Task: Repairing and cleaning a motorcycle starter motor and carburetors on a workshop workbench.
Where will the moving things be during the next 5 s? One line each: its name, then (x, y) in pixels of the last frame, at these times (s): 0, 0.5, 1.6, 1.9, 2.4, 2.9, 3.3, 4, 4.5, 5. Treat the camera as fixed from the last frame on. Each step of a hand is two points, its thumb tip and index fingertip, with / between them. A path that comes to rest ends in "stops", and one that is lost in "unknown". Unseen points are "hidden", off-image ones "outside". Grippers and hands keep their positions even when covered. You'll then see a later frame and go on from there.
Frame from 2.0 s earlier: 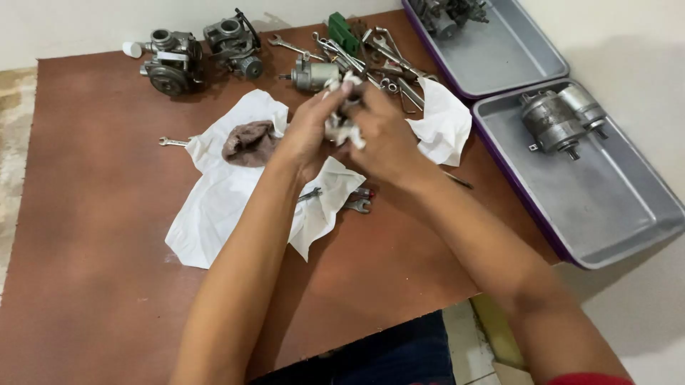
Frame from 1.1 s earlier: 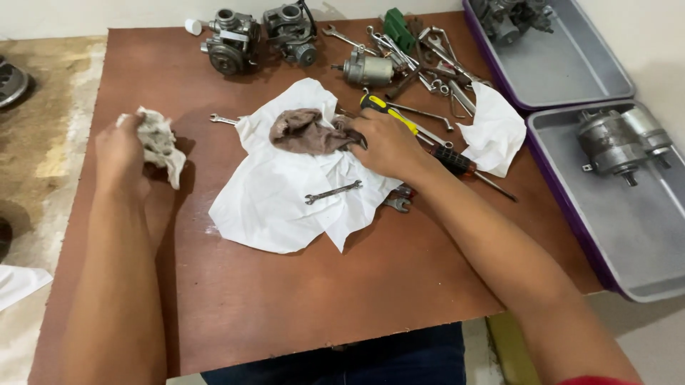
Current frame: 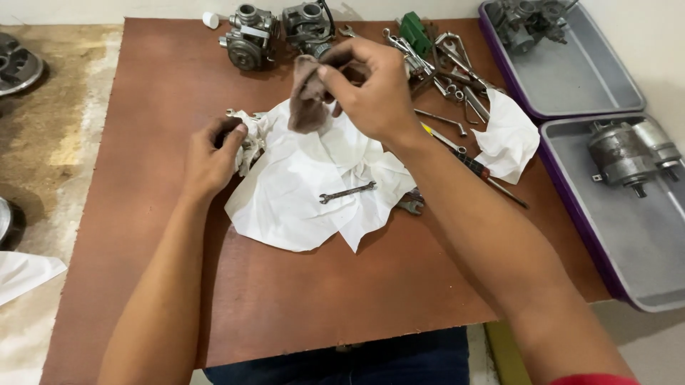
crumpled dirty white tissue: (248, 139) (244, 134) (212, 146) (229, 155) (229, 149) (228, 151) (230, 152) (233, 152) (234, 153) (238, 156)
brown rag: (309, 96) (292, 147) (223, 205) (237, 258) stops
small dark double-ended wrench: (348, 191) (348, 191) (334, 195) (331, 195) (335, 185) (244, 100) (237, 123) (244, 123) stops
large white paper towel: (312, 180) (312, 180) (312, 180) (312, 180) (312, 180) (312, 180) (312, 180) (296, 184) (328, 185) (338, 190)
left hand: (243, 129)/(242, 124) (252, 142)/(239, 121) (193, 127)/(190, 127) (231, 149)/(216, 139) (241, 155)/(227, 136) (240, 156)/(226, 141) (240, 158)/(227, 143) stops
right hand: (322, 71)/(321, 65) (271, 114)/(269, 85) (243, 180)/(234, 168) (337, 193)/(340, 185) (347, 195)/(350, 186) (252, 105)/(251, 102) (235, 116)/(234, 110) (309, 159)/(299, 152) (325, 194)/(311, 179) (415, 83)/(413, 70)

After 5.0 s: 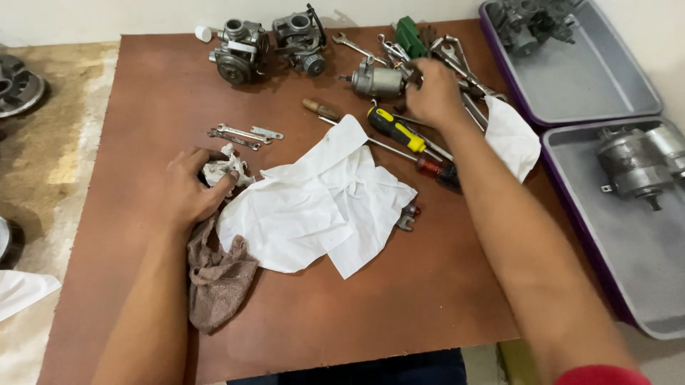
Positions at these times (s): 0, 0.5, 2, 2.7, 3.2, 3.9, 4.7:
small silver starter motor: (378, 81) (380, 85) (299, 189) (283, 189) (283, 202) (295, 215) (272, 181)
short flat silver wrench: (268, 134) (268, 134) (268, 134) (268, 134) (268, 134) (283, 114) (326, 189)
left hand: (232, 176)/(221, 159) (234, 180)/(222, 162) (302, 221)/(289, 153) (311, 219)/(294, 167) (305, 216)/(283, 174) (311, 221)/(303, 189) (305, 188)/(272, 158)
right hand: (413, 88)/(410, 73) (387, 112)/(391, 75) (309, 209)/(300, 166) (305, 210)/(284, 166) (299, 130)/(293, 117) (296, 120)/(296, 114) (335, 192)/(326, 188)

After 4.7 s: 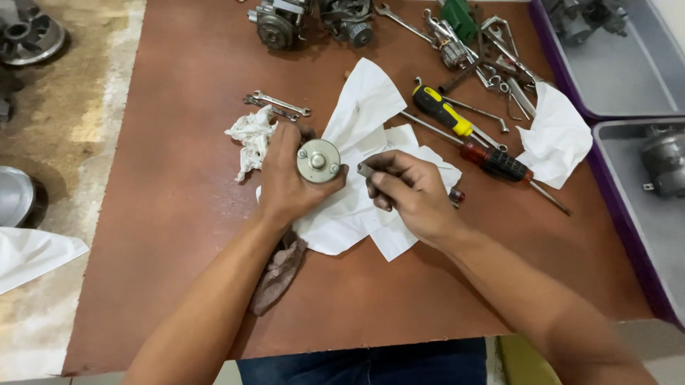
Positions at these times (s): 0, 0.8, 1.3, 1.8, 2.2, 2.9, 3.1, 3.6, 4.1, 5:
small silver starter motor: (318, 161) (330, 171) (339, 173) (342, 173) (342, 173) (337, 178) (344, 186) (336, 181) stops
short flat silver wrench: (368, 172) (357, 191) (353, 205) (358, 204) (360, 204) (368, 190) (372, 193) (387, 160) (380, 177) (372, 176)
left hand: (344, 170)/(312, 137) (352, 181)/(321, 145) (349, 180)/(325, 149) (353, 182)/(326, 151) (351, 180)/(327, 151) (354, 185)/(327, 154) (357, 191)/(335, 162) (353, 190)/(326, 155) (357, 192)/(327, 153) (366, 191)/(328, 154)
right hand: (376, 177)/(366, 172) (358, 194)/(351, 192) (353, 197)/(348, 198) (357, 195)/(358, 199) (357, 194)/(359, 198) (363, 194)/(366, 194) (368, 197)/(373, 195) (387, 167)/(386, 161) (385, 171)/(391, 169) (374, 168)/(379, 162)

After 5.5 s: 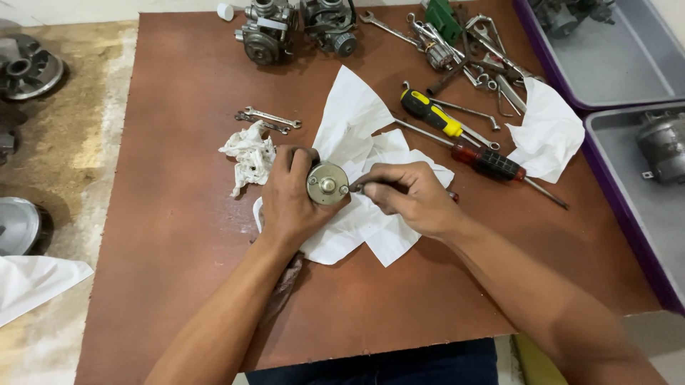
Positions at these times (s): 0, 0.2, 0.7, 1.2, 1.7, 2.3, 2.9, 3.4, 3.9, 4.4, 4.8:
small silver starter motor: (327, 184) (327, 184) (330, 184) (331, 186) (330, 186) (330, 186) (330, 188) (325, 185) (341, 199) (353, 204) (373, 213)
short flat silver wrench: (362, 188) (361, 192) (355, 203) (354, 210) (353, 208) (355, 207) (349, 211) (355, 207) (372, 182) (377, 173) (383, 166)
left hand: (347, 193)/(315, 160) (346, 193)/(315, 159) (346, 193)/(317, 161) (343, 193)/(318, 161) (343, 194)/(318, 162) (346, 195)/(317, 163) (340, 190)/(317, 163) (342, 193)/(312, 162) (352, 204)/(332, 169) (353, 215)/(347, 176) (371, 244)/(375, 190)
right hand: (368, 191)/(359, 193) (362, 198)/(354, 189) (353, 205)/(355, 202) (349, 207)/(349, 212) (349, 208)/(350, 210) (350, 205)/(349, 209) (348, 204)/(342, 209) (352, 209)/(350, 212) (371, 185)/(367, 189) (377, 175)/(374, 180) (388, 169)/(378, 169)

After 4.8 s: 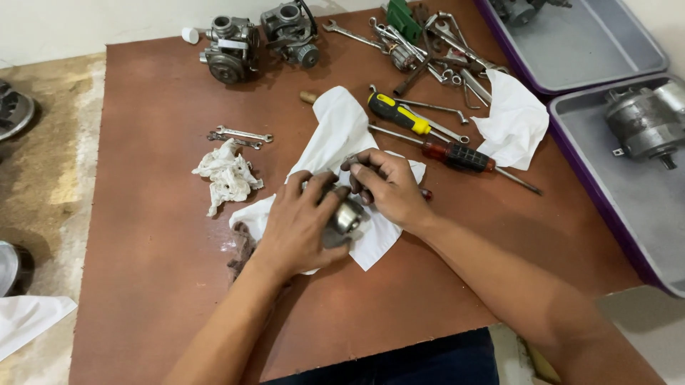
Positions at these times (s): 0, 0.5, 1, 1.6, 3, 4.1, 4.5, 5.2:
small silver starter motor: (342, 213) (328, 212) (338, 208) (331, 206) stops
short flat silver wrench: (350, 166) (358, 201) (352, 191) (365, 175) hidden hidden hidden hidden
flat dark open-end wrench: hidden hidden hidden hidden (396, 198) (341, 175) (343, 187) (344, 200)
left hand: (344, 244)/(342, 190) (339, 222)/(320, 178) (331, 203)/(325, 196) (315, 189)/(313, 189) (320, 191)/(313, 192) (323, 192)/(314, 194) (312, 178)/(317, 191) (326, 193)/(318, 199)
right hand: (354, 169)/(345, 169) (331, 202)/(327, 190) (341, 195)/(332, 188) (384, 185)/(389, 180) (375, 172)/(377, 161) (340, 179)/(339, 176) (340, 200)/(340, 176) (340, 213)/(337, 188)

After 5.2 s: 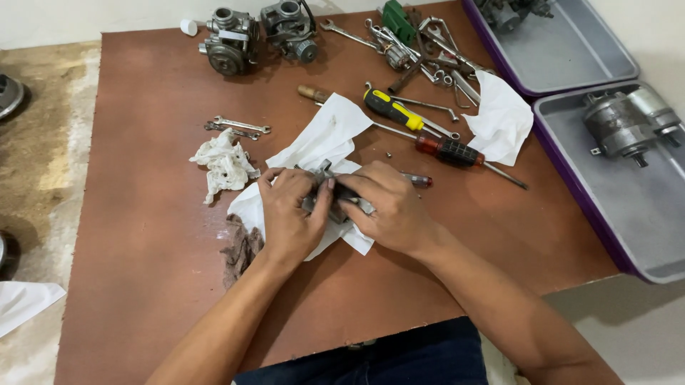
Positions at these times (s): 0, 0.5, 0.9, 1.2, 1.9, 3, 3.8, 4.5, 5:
flat dark open-end wrench: (349, 190) (354, 192) (364, 180) (360, 183) (363, 184) (366, 181) (363, 179) (361, 190) (355, 192)
right hand: (344, 204)/(342, 178) (348, 192)/(345, 186) (355, 181)/(356, 177) (348, 185)/(349, 181) (348, 186)/(348, 183) (353, 179)/(352, 185) (355, 177)/(353, 178) (359, 182)/(344, 174) (359, 188)/(353, 189)

